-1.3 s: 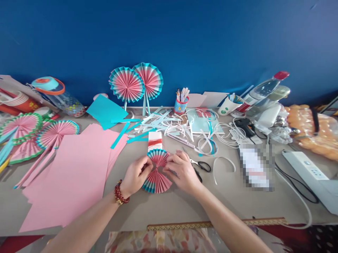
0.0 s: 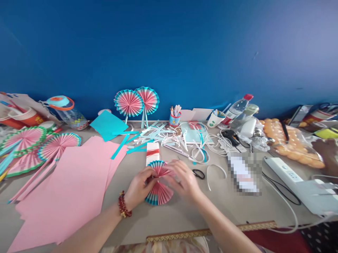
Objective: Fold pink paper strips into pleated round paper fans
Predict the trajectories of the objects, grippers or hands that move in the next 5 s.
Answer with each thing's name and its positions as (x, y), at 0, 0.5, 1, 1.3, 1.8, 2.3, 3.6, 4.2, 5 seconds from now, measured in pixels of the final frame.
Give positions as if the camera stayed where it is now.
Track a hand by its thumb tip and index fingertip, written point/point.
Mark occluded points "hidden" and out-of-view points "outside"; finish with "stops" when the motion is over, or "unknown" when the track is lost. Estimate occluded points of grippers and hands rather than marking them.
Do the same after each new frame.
black-handled scissors: (195, 173) (191, 174) (195, 170) (189, 182) (177, 186) (172, 185) stops
right hand: (168, 175)/(166, 172) (197, 182)/(198, 177) (200, 175)/(199, 173) (194, 188)/(195, 183) (187, 191)/(187, 188) (178, 188)/(179, 184) stops

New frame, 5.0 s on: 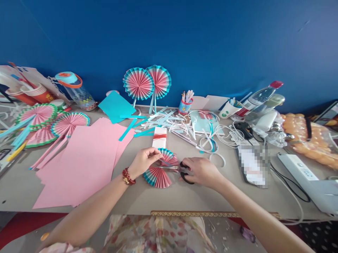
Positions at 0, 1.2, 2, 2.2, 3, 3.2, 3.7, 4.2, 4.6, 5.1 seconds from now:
pink and teal pleated paper fan: (161, 167) (163, 168) (163, 168) (163, 168) (162, 170) (162, 171) (159, 150) (157, 147) stops
black-handled scissors: (179, 168) (209, 180) stops
white card wound with red thread: (160, 137) (160, 137) (161, 140) (162, 135) (219, 115) stops
left hand: (162, 155)/(162, 159) (249, 78)/(240, 89) (162, 133)/(159, 137) (163, 133)/(160, 138) (168, 162)/(158, 163) (162, 167)/(158, 168) (162, 146)/(162, 148) (158, 142)/(159, 143) (156, 143)/(157, 143) (152, 141)/(154, 142)
right hand: (183, 175)/(186, 169) (204, 189)/(206, 183) (168, 141)/(166, 135) (164, 138)/(165, 131) (212, 131)/(210, 129) (187, 141)/(184, 143) (174, 147)/(171, 147) (167, 148)/(165, 147) (165, 153)/(164, 148) (167, 151)/(167, 148)

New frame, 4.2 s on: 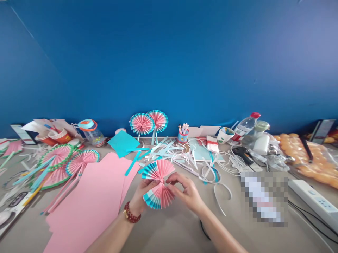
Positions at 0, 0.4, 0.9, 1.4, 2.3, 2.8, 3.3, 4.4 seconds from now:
pink and teal pleated paper fan: (160, 183) (159, 183) (161, 181) (161, 183) (168, 186) (168, 184) (168, 186) (173, 179)
left hand: (160, 180)/(161, 180) (159, 180)/(160, 179) (156, 178)/(157, 178) (160, 181)/(161, 180) (164, 186)/(166, 186) (165, 186)/(165, 183) (158, 179)/(160, 177) (164, 183)/(166, 177)
right hand: (169, 185)/(168, 183) (168, 191)/(166, 185) (170, 188)/(170, 184) (169, 186)/(166, 183) (170, 184)/(167, 181) (172, 184)/(171, 178) (173, 182)/(171, 180) (179, 175)/(178, 174)

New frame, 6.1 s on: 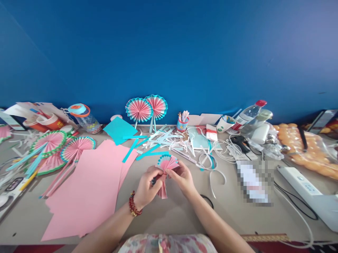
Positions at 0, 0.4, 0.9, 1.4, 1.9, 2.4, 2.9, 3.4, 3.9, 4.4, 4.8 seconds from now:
pink and teal pleated paper fan: (165, 174) (165, 176) (162, 172) (159, 170) stops
black-handled scissors: (206, 200) (206, 200) (206, 200) (196, 193) (168, 195) (167, 191) (167, 188) (165, 187) (167, 190) (169, 187) (168, 188)
left hand: (162, 177)/(165, 179) (163, 175)/(166, 179) (160, 171)/(164, 175) (158, 169)/(162, 173) (158, 169)/(162, 173) stops
right hand: (167, 170)/(170, 167) (167, 170)/(170, 170) (200, 178)/(201, 180) (207, 205)/(206, 204) (179, 203)/(176, 210) (179, 194)/(177, 205) (178, 189)/(178, 203) (172, 196)/(177, 198) (169, 197)/(178, 199) (169, 195)/(182, 193) (170, 196)/(181, 192)

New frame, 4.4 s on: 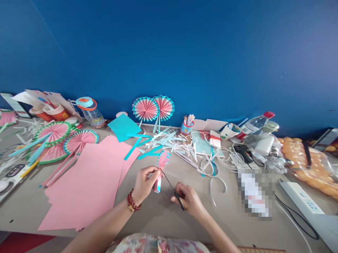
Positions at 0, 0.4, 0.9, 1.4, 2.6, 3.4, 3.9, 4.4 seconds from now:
pink and teal pleated paper fan: (161, 171) (161, 171) (161, 171) (161, 171) (170, 173) (180, 198) (159, 166) (166, 167)
black-handled scissors: (174, 190) (174, 191) (174, 189) (174, 186) (196, 188) stops
left hand: (160, 170)/(162, 178) (160, 170)/(163, 177) (160, 171)/(163, 177) (160, 172)/(164, 177) (163, 177)/(166, 181) (171, 189)/(175, 192) (157, 165)/(158, 170) (160, 169)/(161, 171)
right hand: (169, 197)/(182, 197) (171, 199)/(182, 196) (170, 199)/(181, 193) (171, 197)/(182, 191) (185, 189)/(182, 185) (177, 175)/(177, 176) (212, 199)/(215, 207) (260, 231)/(257, 224)

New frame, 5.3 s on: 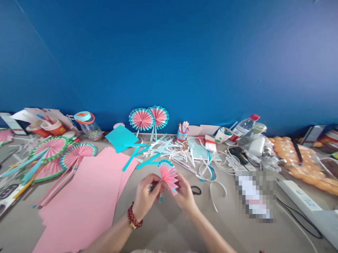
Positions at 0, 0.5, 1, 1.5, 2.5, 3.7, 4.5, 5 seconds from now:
right hand: (166, 185)/(167, 179) (179, 184)/(175, 181) (169, 188)/(165, 185) (167, 185)/(165, 184) (169, 184)/(169, 185) (169, 182)/(168, 181) stops

